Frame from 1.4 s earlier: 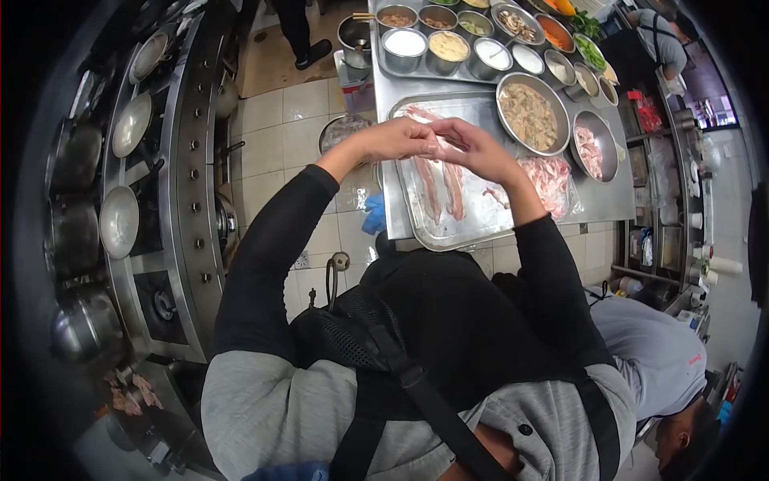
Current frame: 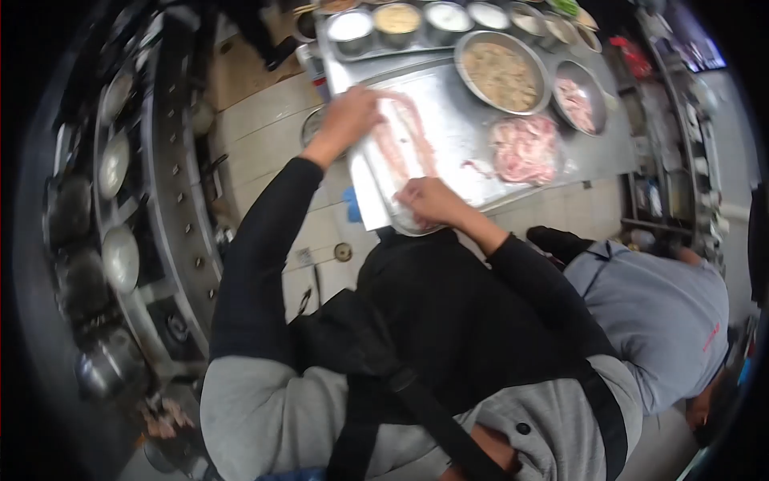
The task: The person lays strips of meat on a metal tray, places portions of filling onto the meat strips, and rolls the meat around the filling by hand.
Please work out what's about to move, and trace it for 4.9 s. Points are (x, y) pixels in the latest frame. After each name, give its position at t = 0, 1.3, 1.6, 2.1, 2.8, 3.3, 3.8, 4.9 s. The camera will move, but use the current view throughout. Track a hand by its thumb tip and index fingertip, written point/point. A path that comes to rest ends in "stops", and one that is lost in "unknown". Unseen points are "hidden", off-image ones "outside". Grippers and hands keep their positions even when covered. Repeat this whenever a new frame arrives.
pink streaky meat strip: (417, 130) (417, 130) (417, 130) (417, 130) (421, 130) (425, 144) (424, 135) (426, 159)
pink streaky meat strip: (389, 150) (396, 135) stops
left hand: (380, 114)/(376, 104) (434, 181)/(427, 149) (409, 161)/(400, 134) (428, 173)/(429, 155) (425, 152)/(418, 143) (431, 173)/(433, 149) (422, 139)/(411, 134) (434, 180)/(431, 155)
right hand: (400, 196)/(408, 204) (533, 86)/(530, 86) (491, 62)/(482, 58) (443, 171)/(441, 156) (444, 164)/(448, 155) (446, 180)/(450, 170) (436, 131)/(428, 122) (432, 162)/(423, 151)

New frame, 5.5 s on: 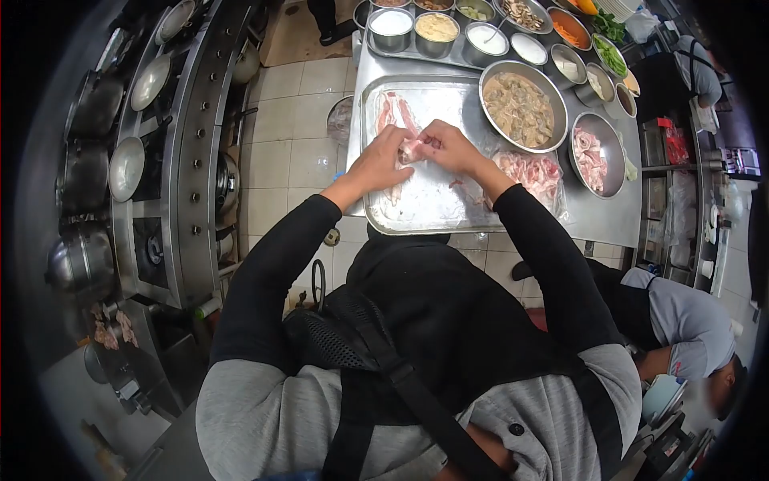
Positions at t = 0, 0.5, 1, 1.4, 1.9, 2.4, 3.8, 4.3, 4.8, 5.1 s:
pink streaky meat strip: (412, 148) (414, 160) (413, 149) (418, 126) (411, 138) (400, 136) hidden hidden hidden hidden
pink streaky meat strip: (383, 120) (383, 120) (383, 120) (383, 120) (383, 120) (383, 120) (383, 120) (383, 120) (383, 120) (374, 143)
beige marinated filling piece: hidden hidden hidden hidden hidden hidden hidden hidden (430, 122) (393, 163)
left hand: (414, 163)/(410, 141) (410, 176)/(403, 156) (413, 157)/(410, 132) (416, 138)/(420, 118) (406, 110)/(410, 116) (401, 126)/(411, 120) (394, 188)/(395, 169) (383, 155)/(386, 137) (358, 159)/(358, 142) (390, 166)/(393, 152)
right hand: (422, 153)/(422, 140) (422, 167)/(419, 152) (423, 161)/(416, 136) (425, 110)/(421, 119) (407, 148)/(412, 134) (416, 125)/(412, 122) (534, 126)/(533, 121) (501, 98)/(505, 92) (440, 129)/(437, 116) (397, 187)/(406, 170)

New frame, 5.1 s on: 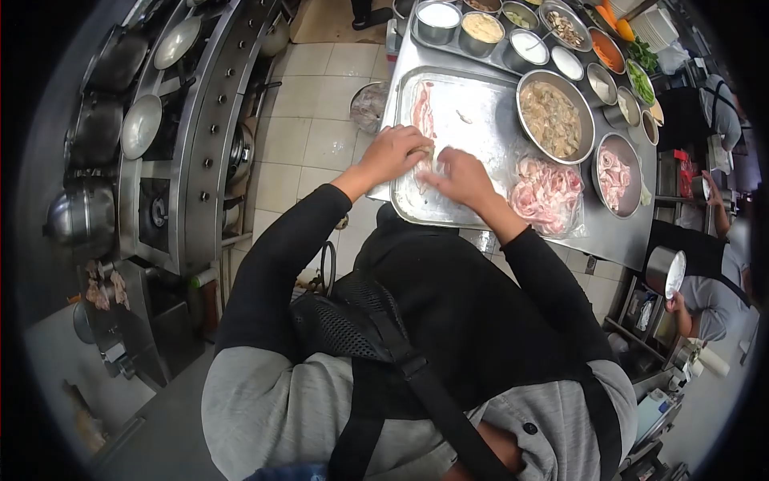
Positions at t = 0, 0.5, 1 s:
left hand: (423, 155)/(428, 141) (418, 140)/(416, 131) (422, 137)/(424, 125)
right hand: (428, 176)/(438, 161) (435, 126)/(437, 118) (433, 140)/(429, 124)

